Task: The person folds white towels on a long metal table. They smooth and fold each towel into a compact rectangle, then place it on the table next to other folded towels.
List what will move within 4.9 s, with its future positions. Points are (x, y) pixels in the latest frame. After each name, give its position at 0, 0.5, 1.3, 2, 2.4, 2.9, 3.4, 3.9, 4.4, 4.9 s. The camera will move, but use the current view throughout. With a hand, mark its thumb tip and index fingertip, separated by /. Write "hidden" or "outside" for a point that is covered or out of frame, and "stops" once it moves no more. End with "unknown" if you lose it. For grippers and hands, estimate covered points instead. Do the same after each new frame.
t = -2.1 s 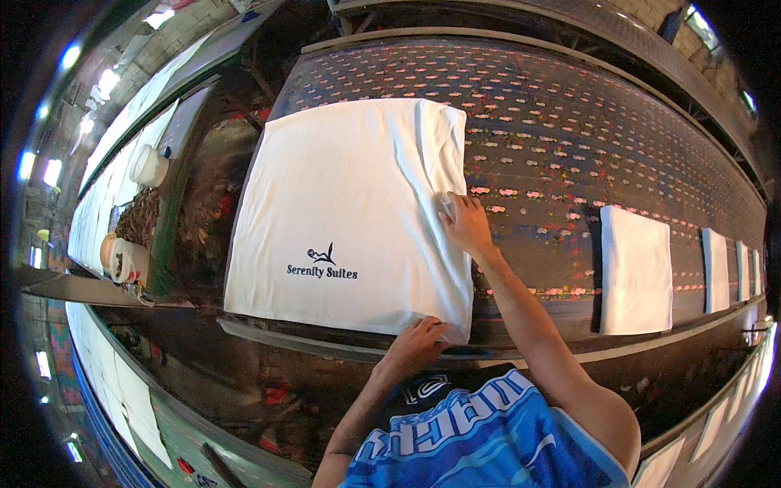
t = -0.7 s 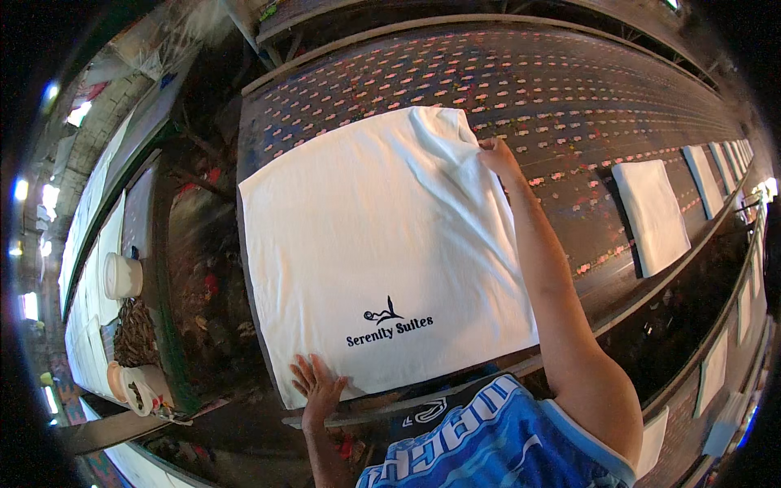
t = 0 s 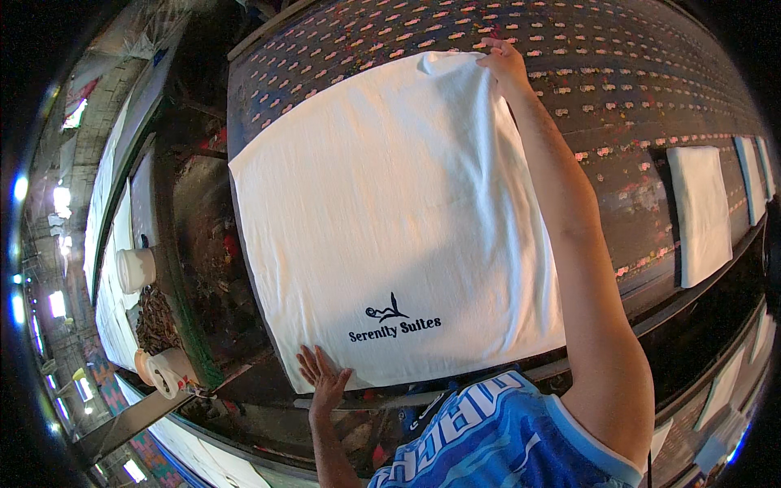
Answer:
white towel with Serenity Suites logo: (393, 220) (394, 218) (395, 218) (396, 210) (395, 221) (395, 225) (395, 227) (389, 238) (387, 241) (372, 242)
right hand: (474, 58)/(481, 41) (457, 58)/(466, 61) (461, 55)/(462, 40) (472, 25)/(469, 23) (471, 58)/(481, 40) (515, 166)/(524, 138) (535, 187)/(550, 187) (577, 286)/(586, 286) (585, 290)/(595, 292) (435, 330)/(435, 297)

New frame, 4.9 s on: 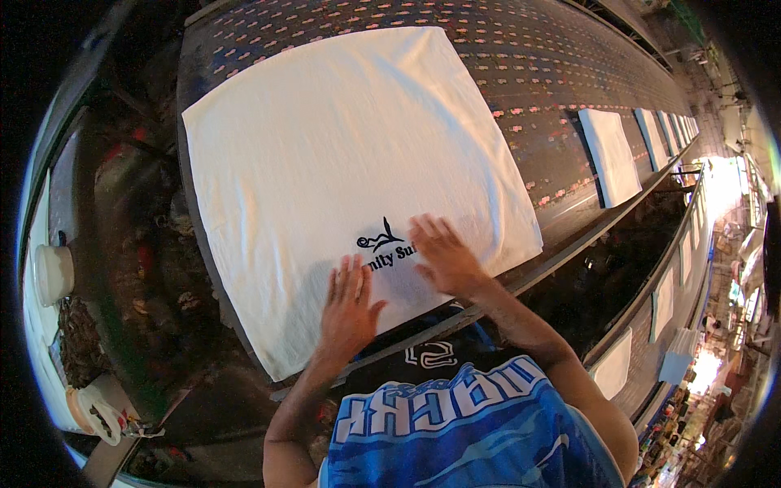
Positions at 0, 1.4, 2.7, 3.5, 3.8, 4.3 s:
white towel with Serenity Suites logo: (354, 177) (351, 172) (349, 159) (396, 236) (400, 237) (388, 232)
left hand: (377, 301)/(355, 266) (354, 269)/(337, 248) (159, 119)/(159, 117) (249, 359)/(231, 346) (264, 357)/(241, 343) (243, 279)/(235, 267)
right hand: (421, 263)/(419, 227) (398, 234)/(394, 219) (488, 16)/(487, 17) (533, 225)/(536, 216) (523, 236)/(527, 220) (507, 171)/(517, 161)

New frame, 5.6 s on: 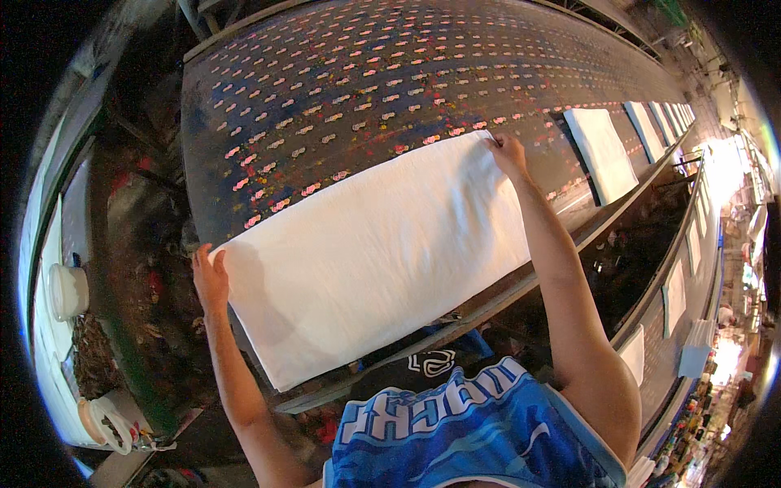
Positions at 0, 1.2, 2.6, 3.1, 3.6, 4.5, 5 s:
white towel with Serenity Suites logo: (376, 254) (385, 243) (381, 247) (377, 246) (421, 233) (454, 213) (435, 213)
left hand: (221, 250)/(210, 243) (449, 219)/(445, 214) (275, 350)/(254, 361) (266, 363)/(260, 364) (326, 288)/(296, 273) (527, 250)/(523, 227) (405, 183)/(374, 165)
right hand: (483, 142)/(492, 142) (514, 233)/(521, 210) (515, 245)/(515, 232) (439, 303)/(430, 291) (458, 296)/(455, 284) (551, 246)/(552, 237) (486, 247)/(488, 210)

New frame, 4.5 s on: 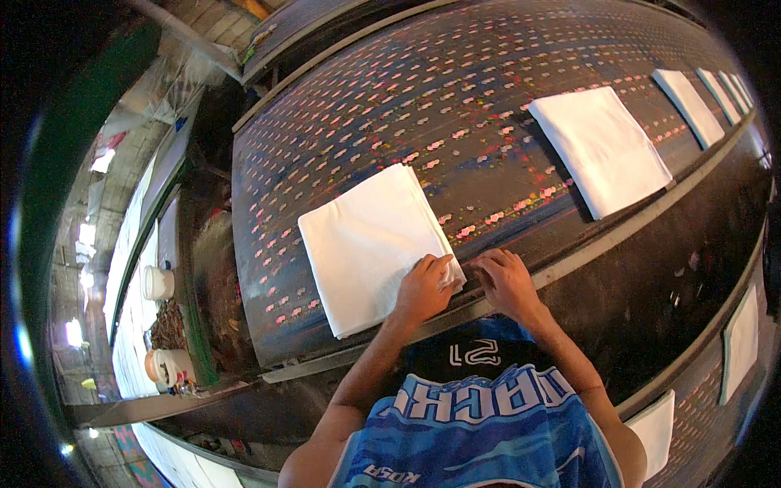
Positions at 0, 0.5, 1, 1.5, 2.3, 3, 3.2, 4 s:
white towel with Serenity Suites logo: (376, 248) (382, 247) (385, 250) (393, 254) (386, 253) (387, 239) stops
left hand: (449, 282)/(444, 257) (344, 225)/(324, 213) (370, 269)/(344, 245) (377, 290)/(355, 263) (376, 291)/(356, 264) (333, 301)/(321, 284) (335, 293)/(322, 276) (541, 260)/(544, 237)
right hand: (477, 277)/(475, 266) (401, 278)/(399, 242) (383, 251)/(387, 218) (377, 187)/(380, 182) (427, 175)/(434, 175) (546, 284)/(548, 282) (482, 263)/(485, 255) (624, 288)/(633, 268)

